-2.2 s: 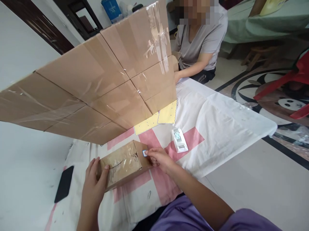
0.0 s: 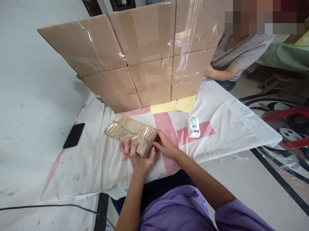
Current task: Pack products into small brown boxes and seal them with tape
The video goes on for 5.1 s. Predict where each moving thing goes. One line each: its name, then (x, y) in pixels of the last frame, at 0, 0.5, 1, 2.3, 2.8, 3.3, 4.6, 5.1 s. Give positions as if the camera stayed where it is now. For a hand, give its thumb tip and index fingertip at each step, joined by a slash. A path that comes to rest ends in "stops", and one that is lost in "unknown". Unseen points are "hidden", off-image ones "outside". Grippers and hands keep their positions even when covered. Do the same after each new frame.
taped brown cardboard box: (131, 135) (143, 116) (229, 100) (224, 90) (226, 90) (226, 90) hidden hidden
brown cardboard box with printed flaps: hidden hidden hidden hidden hidden (55, 78) (85, 81) (41, 90)
colorful product pouch: hidden hidden hidden hidden hidden (70, 100) (89, 95) (71, 93)
left hand: (153, 148)/(138, 143) (161, 138)/(155, 132) (233, 115)/(238, 104) (235, 102)/(221, 96) (233, 111)/(233, 111) (166, 117)/(169, 119) (94, 90)/(77, 88) (67, 107)/(36, 110)
right hand: (152, 143)/(151, 131) (165, 134)/(169, 125) (236, 115)/(239, 114) (238, 116)/(245, 113) (240, 116)/(243, 115) (187, 104)/(189, 103) (96, 105)/(97, 98) (79, 118)/(72, 101)

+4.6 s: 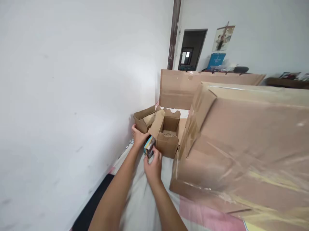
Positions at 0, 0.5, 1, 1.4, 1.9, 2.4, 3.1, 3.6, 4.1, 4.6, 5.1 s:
brown cardboard box with printed flaps: (149, 121) (115, 153) hidden hidden hidden hidden hidden hidden hidden hidden hidden
colorful product pouch: (150, 146) (148, 171) hidden hidden hidden hidden hidden hidden hidden hidden hidden
left hand: (150, 131)/(136, 123) (125, 181)/(86, 174) unknown
right hand: (147, 157)/(152, 146) (129, 212)/(137, 174) unknown

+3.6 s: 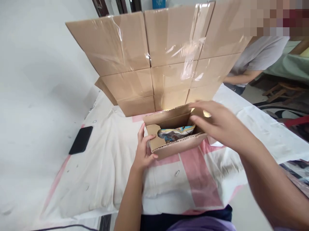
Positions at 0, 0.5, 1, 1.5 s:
left hand: (158, 158)/(155, 137) (159, 148)/(155, 134) (159, 153)/(151, 131) (158, 150)/(157, 140)
right hand: (190, 119)/(185, 109) (230, 127)/(192, 124) (199, 124)/(195, 117) (196, 129)/(194, 112)

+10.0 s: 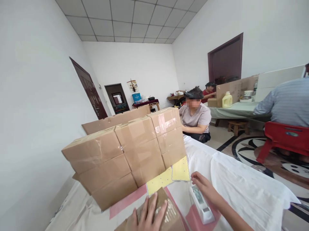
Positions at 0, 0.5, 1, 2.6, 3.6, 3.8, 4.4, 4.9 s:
brown cardboard box with printed flaps: (154, 217) (145, 221) (135, 225) stops
right hand: (194, 178)/(194, 181) (198, 184)/(201, 188) (194, 182)/(193, 188) (195, 177)/(193, 185) (195, 179)/(193, 186) (196, 178)/(194, 186) (193, 178)/(191, 185) (193, 178)/(191, 185)

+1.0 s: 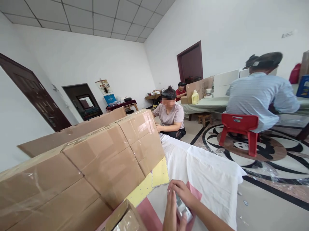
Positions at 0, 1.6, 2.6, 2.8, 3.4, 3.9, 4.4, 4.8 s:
white tape dispenser: (182, 207) (179, 204) (181, 207) (181, 206) (178, 204) (177, 202) stops

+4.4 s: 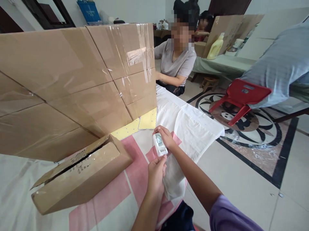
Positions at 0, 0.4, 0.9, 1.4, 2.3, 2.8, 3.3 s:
brown cardboard box with printed flaps: (82, 175) (82, 175) (82, 175) (82, 175) (82, 170) (82, 170) (87, 167)
white tape dispenser: (160, 144) (159, 144) (160, 145) (144, 150) hidden hidden hidden
strip of clear tape: hidden hidden (162, 157) (131, 175) (84, 158) (79, 159) (87, 156)
left hand: (166, 153)/(162, 165) (167, 152)/(164, 162) (166, 156)/(165, 163) (124, 174)/(134, 184) (85, 184)/(82, 166) (83, 184)/(82, 166) (92, 180)/(93, 164)
right hand: (158, 126)/(155, 132) (158, 127)/(154, 132) (159, 128)/(156, 132) (135, 174)/(133, 177) (82, 157)/(89, 157) (79, 159)/(87, 161) (90, 156)/(92, 158)

